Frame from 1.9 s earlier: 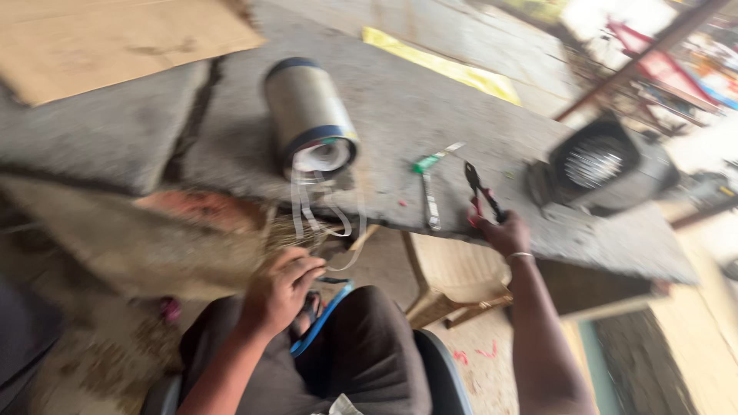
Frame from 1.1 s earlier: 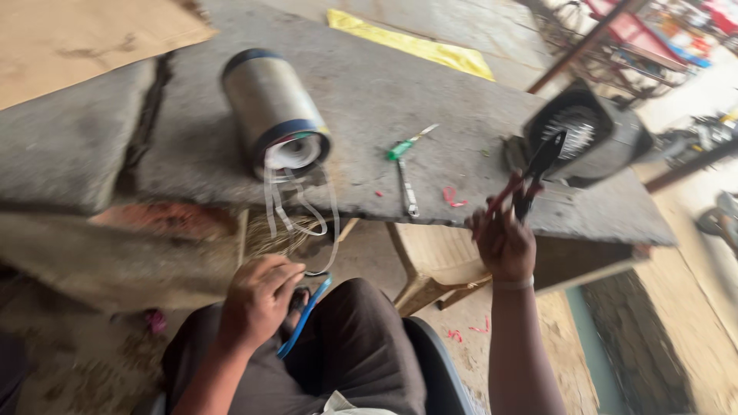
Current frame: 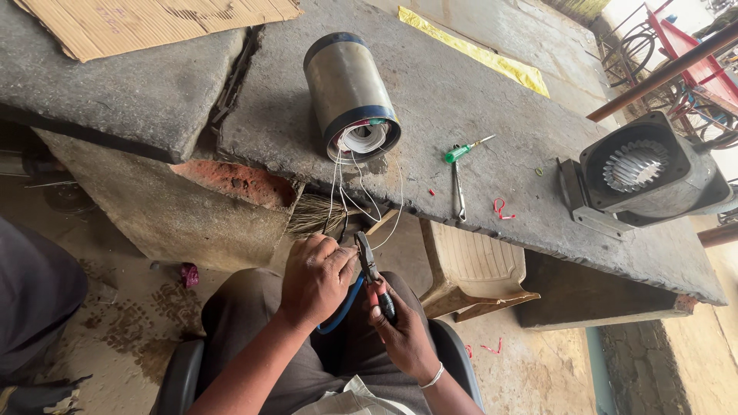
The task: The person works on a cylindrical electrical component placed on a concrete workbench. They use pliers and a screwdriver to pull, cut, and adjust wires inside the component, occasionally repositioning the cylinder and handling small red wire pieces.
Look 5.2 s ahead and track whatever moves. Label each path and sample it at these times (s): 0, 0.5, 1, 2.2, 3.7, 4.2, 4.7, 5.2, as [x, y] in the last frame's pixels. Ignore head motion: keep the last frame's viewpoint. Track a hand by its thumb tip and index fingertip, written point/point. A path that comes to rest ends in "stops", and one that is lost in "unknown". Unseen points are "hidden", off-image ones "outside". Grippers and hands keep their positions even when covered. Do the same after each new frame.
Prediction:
red-handled pliers: [374, 274] [401, 266] [358, 228] [352, 235] [343, 233] [418, 309] [429, 302] [498, 229]
blue cable piece: [344, 304] [332, 298] [314, 299] [309, 297] [292, 313] [289, 257] [350, 260] [369, 244]
left hand: [356, 255]/[353, 247] [338, 240]/[323, 216] [311, 236]/[315, 217] [311, 233]/[311, 219] [296, 230]/[291, 209] [306, 246]/[288, 214] [332, 285]/[332, 253] [331, 296]/[337, 291]
right hand: [370, 309]/[374, 281] [397, 300]/[391, 300] [371, 255]/[373, 246] [350, 258]/[352, 247] [345, 258]/[347, 240] [420, 321]/[407, 313] [438, 311]/[419, 304] [488, 263]/[514, 235]

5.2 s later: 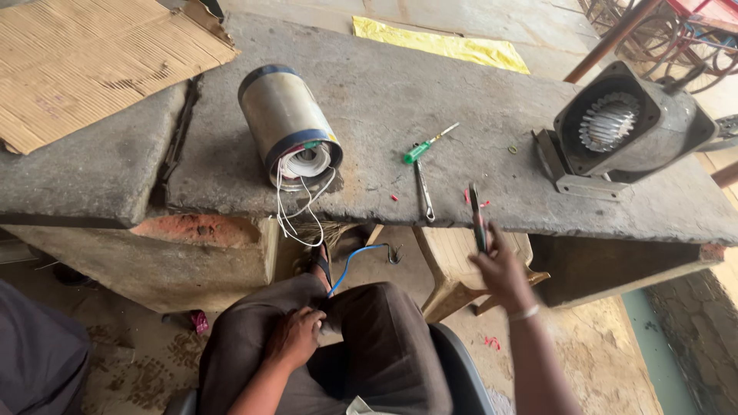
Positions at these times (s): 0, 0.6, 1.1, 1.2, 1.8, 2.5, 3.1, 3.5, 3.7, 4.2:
red-handled pliers: [477, 219] [470, 170] stops
blue cable piece: [349, 261] [362, 250] [379, 250] [378, 250] [381, 251] [375, 252] [377, 251] [378, 246] stops
magenta insulation ring: hidden hidden hidden hidden [296, 164] [369, 350] [133, 231] [91, 123] stops
left hand: [319, 321]/[325, 315] [276, 257]/[274, 252] [313, 158]/[316, 144] [307, 158]/[312, 137] [318, 161]/[315, 160] [366, 346]/[370, 332] [128, 227]/[119, 221] [139, 160]/[102, 142] [252, 186]/[254, 174] [328, 173]/[314, 163]
right hand: [470, 257]/[493, 222] [373, 267]/[373, 250] [368, 277]/[362, 262] [365, 281]/[360, 264] [364, 292]/[355, 275] stops

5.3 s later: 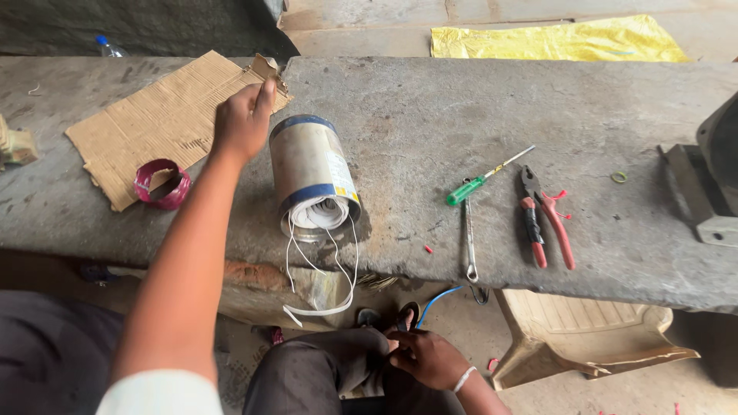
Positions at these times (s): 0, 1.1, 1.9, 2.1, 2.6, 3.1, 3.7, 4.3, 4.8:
steel cylindrical motor stator with blue bands: [314, 175] [317, 213] [319, 210] [330, 211] [324, 211] [329, 209] [328, 210] [332, 211] [342, 212]
blue cable piece: [429, 304] [386, 333] stops
left hand: [275, 81]/[272, 105] [312, 239]/[275, 224] [272, 242]/[260, 209] [289, 248]/[285, 212] [300, 257]/[300, 214] [311, 253]/[285, 215] [315, 251]/[285, 215] [321, 256]/[289, 218] [327, 271]/[297, 216]
right hand: [394, 361]/[388, 338] [335, 234]/[354, 196] [380, 178]/[381, 189] [379, 99]/[385, 119] [326, 170]/[340, 130] [337, 252]/[384, 214] [344, 253]/[381, 211] [351, 251]/[386, 211] [364, 273]/[396, 231]

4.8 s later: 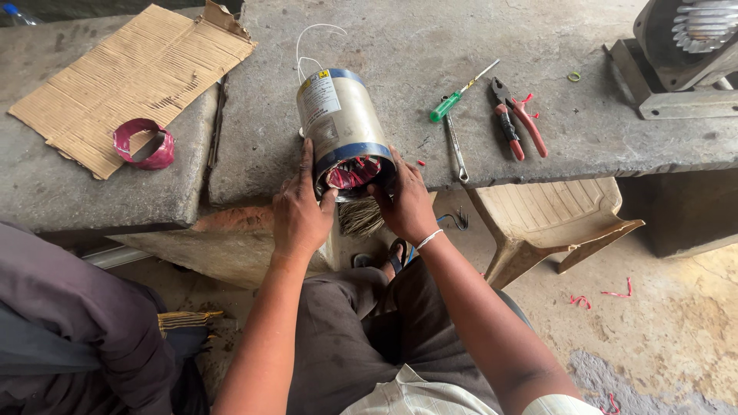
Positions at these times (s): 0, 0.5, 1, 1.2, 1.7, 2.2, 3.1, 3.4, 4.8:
green-handled screwdriver: [462, 91] [462, 91] [462, 91] [462, 91] [462, 91] [462, 91] [485, 167] [403, 219] [361, 217]
left hand: [337, 191]/[303, 139] [332, 190]/[305, 140] [328, 192]/[300, 145] [327, 191]/[298, 148] [326, 195]/[285, 167] [343, 117]/[333, 94] [348, 115]/[344, 95] [356, 116]/[350, 93] [349, 120]/[336, 96]
right hand: [370, 190]/[394, 145] [372, 193]/[388, 150] [369, 193]/[384, 153] [367, 194]/[383, 155] [361, 199]/[373, 165] [365, 200]/[372, 169] [479, 186]/[474, 173] [415, 244]/[411, 217] [363, 236]/[374, 239]

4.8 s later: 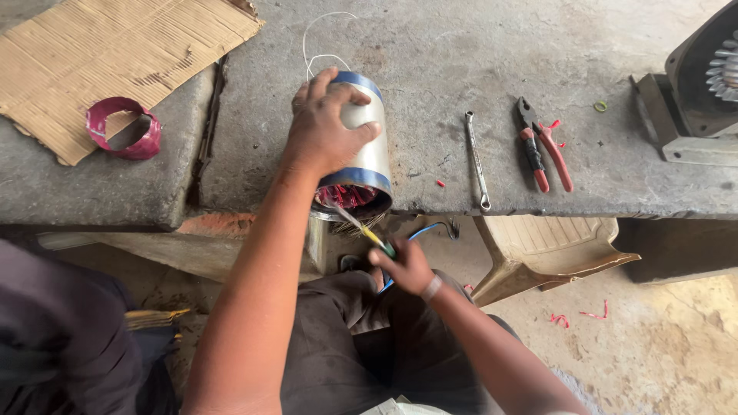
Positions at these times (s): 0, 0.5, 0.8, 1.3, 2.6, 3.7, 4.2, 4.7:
steel cylindrical motor stator with blue bands: [351, 145] [347, 147] [346, 146] [345, 145] [351, 145] [370, 141] [378, 157] [386, 176]
green-handled screwdriver: [367, 233] [371, 244] [375, 235] [374, 243] [343, 232] [439, 231] [439, 216] [433, 224]
left hand: [374, 132]/[361, 103] [366, 129]/[354, 102] [364, 129]/[354, 102] [365, 129]/[353, 101] [373, 132]/[366, 102] [402, 140]/[403, 129] unknown
right hand: [369, 256]/[379, 258] [381, 268]/[386, 262] [385, 255]/[390, 257] [382, 268]/[390, 255] [347, 248]/[344, 266] [459, 260]/[454, 228] [467, 252]/[454, 223] [442, 258]/[446, 225]

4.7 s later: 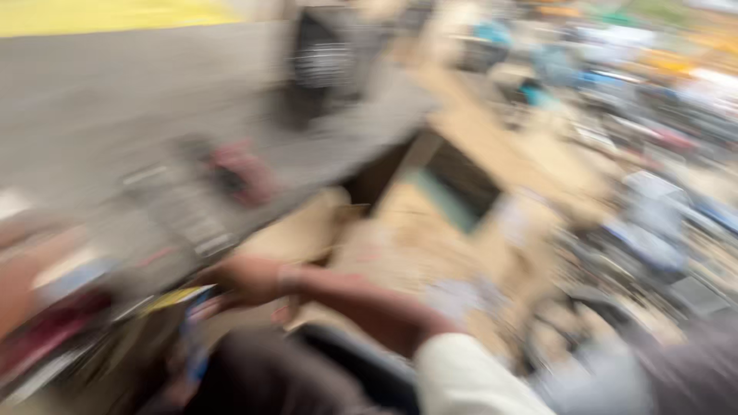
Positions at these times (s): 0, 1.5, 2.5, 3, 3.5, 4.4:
steel cylindrical motor stator with blue bands: [46, 300] outside outside outside outside outside
green-handled screwdriver: [173, 299] [124, 328] [109, 350] [27, 400] outside [98, 407]
left hand: [96, 241]/[103, 227] [42, 242]/[39, 234] [34, 251]/[31, 242] [31, 242]/[30, 236] [33, 240]/[28, 236] [39, 244]/[44, 239]
right hand: [210, 321]/[193, 288] [200, 308]/[224, 290] [168, 343]/[184, 354] [129, 342]/[133, 377] [22, 360]/[64, 368] [190, 396]/[173, 392]

